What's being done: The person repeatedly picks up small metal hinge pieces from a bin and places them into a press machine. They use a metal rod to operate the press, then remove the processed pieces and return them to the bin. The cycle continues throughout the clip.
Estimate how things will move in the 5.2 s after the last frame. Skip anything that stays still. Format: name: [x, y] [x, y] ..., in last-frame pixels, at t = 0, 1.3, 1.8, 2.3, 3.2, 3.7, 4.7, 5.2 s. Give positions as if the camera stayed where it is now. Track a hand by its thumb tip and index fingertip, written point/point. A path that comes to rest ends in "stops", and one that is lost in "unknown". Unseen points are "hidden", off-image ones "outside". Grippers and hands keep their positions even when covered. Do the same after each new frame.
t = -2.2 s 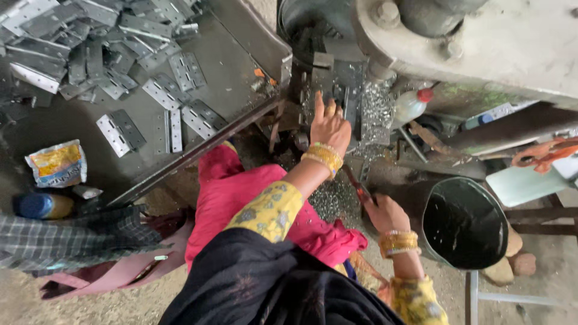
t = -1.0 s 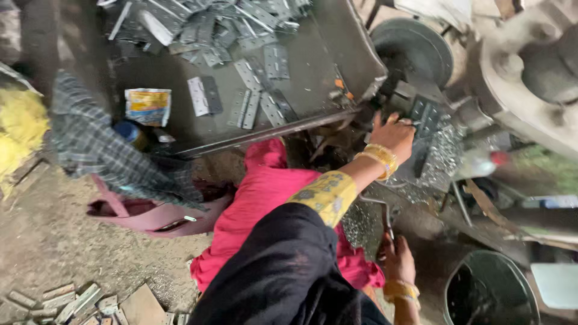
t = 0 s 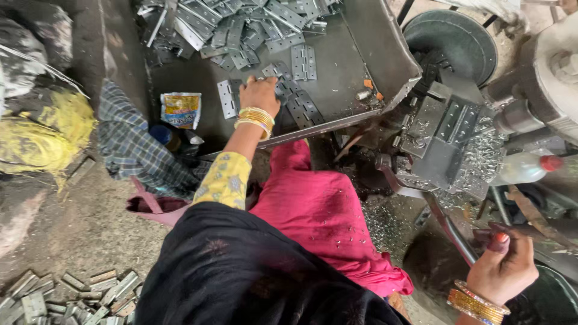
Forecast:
metal press lever rod: [450, 230] [427, 228] [416, 239] [407, 238] [412, 237] [430, 242] [421, 230] [409, 233]
steel hinge: [262, 97] [444, 160] [455, 155] [452, 151] [456, 129] [455, 143] [450, 148] [447, 146]
left hand: [276, 99]/[272, 81] [423, 176]/[420, 169] [426, 174]/[426, 165] [428, 171]/[428, 162] [431, 154]/[429, 149] [440, 174]/[430, 149] [435, 168]/[428, 162] [427, 170]/[426, 161]
right hand: [501, 238]/[494, 239] [440, 242]/[448, 245] [423, 250]/[417, 254] [413, 246]/[410, 263] [409, 247]/[414, 260] [455, 246]/[453, 247] [416, 244]/[424, 250] [406, 240]/[409, 251]

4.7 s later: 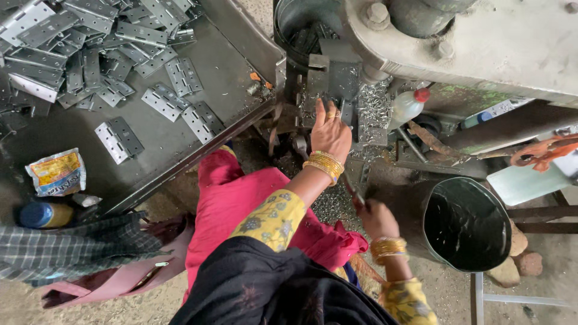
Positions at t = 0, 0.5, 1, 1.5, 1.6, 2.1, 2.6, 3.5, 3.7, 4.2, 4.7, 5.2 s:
metal press lever rod: [352, 190] [346, 196] [347, 199] [349, 195] [351, 195] [365, 203] [365, 203] [349, 196] [351, 195] [352, 195] [348, 197] [354, 194]
steel hinge: [340, 112] [337, 111] [339, 103] [338, 93] [337, 91] [342, 79] [342, 79] [342, 79] [342, 79] [342, 79] [342, 79] hidden
steel hinge: [202, 121] [202, 121] [202, 121] [202, 121] [202, 121] [202, 121] [209, 124] [336, 112] [339, 113] [343, 103] [343, 92] [349, 78]
left hand: [339, 132]/[334, 130] [333, 137]/[331, 129] [333, 134]/[333, 130] [333, 130]/[331, 124] [334, 131]/[331, 122] [235, 107]/[233, 101] [202, 116]/[195, 104] [338, 134]/[334, 122] [335, 135]/[331, 128] [337, 129]/[332, 119] [340, 116]/[338, 105] [342, 110]/[340, 100]
right hand: [353, 204]/[362, 206] [346, 204]/[353, 212] [344, 208]/[352, 217] [349, 210]/[358, 215] [354, 210]/[361, 215] [399, 196]/[395, 199] [402, 190]/[400, 190] [345, 206]/[351, 204] [354, 211]/[356, 211] [352, 210]/[355, 215] [349, 206]/[356, 212] [348, 209]/[354, 213]

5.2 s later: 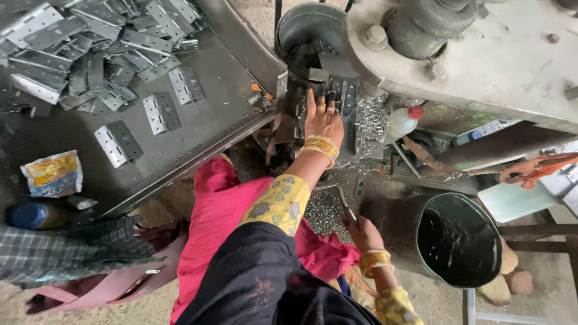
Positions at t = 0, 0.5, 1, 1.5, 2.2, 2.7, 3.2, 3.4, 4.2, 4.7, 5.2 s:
metal press lever rod: [347, 206] [351, 217] [345, 197] [340, 207] [340, 207] [322, 224] [322, 224] [322, 224] [345, 204] [339, 210] [341, 209]
steel hinge: [341, 94] [346, 127] [328, 133] [329, 121] [330, 108] [332, 103] [332, 103] [332, 103] [332, 103] [332, 103] hidden
steel hinge: [161, 113] [161, 113] [161, 113] [161, 113] [161, 113] [161, 113] [171, 143] [170, 145] [332, 126] [332, 119] [333, 110]
left hand: [335, 125]/[334, 114] [349, 144]/[346, 137] [330, 153]/[327, 152] [330, 149]/[326, 144] [323, 141]/[323, 136] [262, 117]/[256, 112] [164, 130]/[153, 116] [174, 138]/[169, 122] [331, 146]/[326, 139] [334, 142]/[329, 131] [330, 137]/[328, 131]
right hand: [341, 221]/[348, 225] [363, 214]/[365, 205] [357, 214]/[366, 214] [346, 224]/[353, 227] [347, 226]/[352, 230] [386, 213]/[388, 212] [389, 194]/[390, 195] [385, 193]/[389, 197] [345, 216]/[353, 214] [341, 219]/[345, 219] [341, 224]/[346, 228]

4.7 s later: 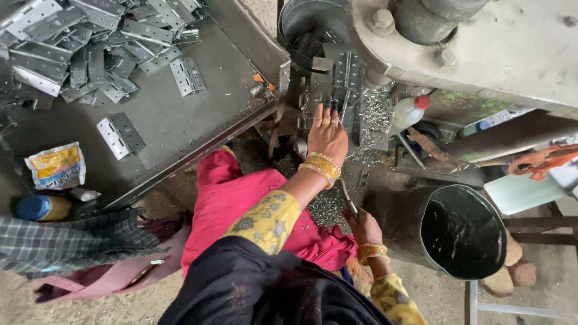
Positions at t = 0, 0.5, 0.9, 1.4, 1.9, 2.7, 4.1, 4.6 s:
metal press lever rod: [349, 200] [351, 198] [352, 194] [363, 196] [357, 185] [357, 197] stops
steel hinge: [343, 105] [345, 95] [345, 80] [354, 109] [334, 117] [342, 105] [346, 86] [342, 85]
left hand: [344, 129]/[339, 118] [340, 124]/[338, 117] [341, 114]/[339, 102] [354, 132]/[353, 128] [338, 137]/[333, 132] [337, 135]/[335, 137] [339, 117]/[338, 114] [340, 119]/[339, 114]
right hand: [350, 209]/[354, 209] [350, 213]/[355, 217] [349, 210]/[358, 213] [381, 181]/[386, 178] [366, 195]/[379, 188] [357, 218]/[363, 220] [350, 203]/[359, 211] [349, 209]/[354, 213]

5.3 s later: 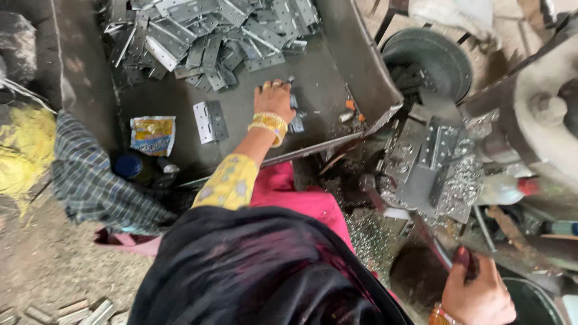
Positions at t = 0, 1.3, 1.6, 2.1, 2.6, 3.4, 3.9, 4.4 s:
metal press lever rod: [433, 244] [405, 258] [401, 252] [396, 251] [404, 251] [422, 266] [425, 244] [399, 249]
steel hinge: [291, 108] [440, 179] [437, 177] [440, 161] [450, 149] [448, 220] [430, 200] [430, 171]
left hand: [291, 113]/[285, 90] [417, 188]/[413, 176] [412, 187]/[413, 175] [425, 178]/[421, 167] [424, 173]/[426, 159] [423, 219]/[428, 206] [411, 208]/[411, 199] [416, 194]/[413, 182]
right hand: [461, 251]/[468, 256] [402, 272]/[407, 275] [402, 268]/[403, 272] [398, 264]/[398, 262] [399, 267]/[404, 273] [444, 267]/[451, 265] [431, 264]/[442, 258] [400, 271]/[405, 278]

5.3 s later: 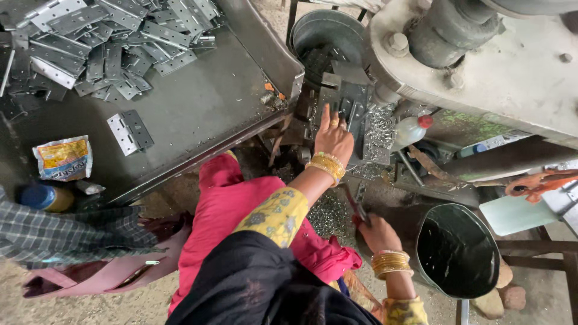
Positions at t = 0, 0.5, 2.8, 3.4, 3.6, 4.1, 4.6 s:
metal press lever rod: [355, 204] [357, 200] [371, 200] stops
steel hinge: [350, 113] [351, 97] [355, 103] stops
steel hinge: hidden hidden [194, 107] [208, 121] [206, 122] [359, 137] [353, 134]
left hand: [341, 144]/[338, 143] [344, 132]/[341, 126] [194, 126]/[176, 110] [198, 124]/[193, 118] [201, 124]/[191, 117] [360, 156]/[356, 153] [353, 149]/[351, 145]
right hand: [353, 220]/[360, 225] [359, 222]/[360, 224] [405, 194]/[425, 185] [391, 197]/[407, 190] [391, 198]/[408, 191] [392, 206]/[408, 191] [383, 208]/[396, 195]

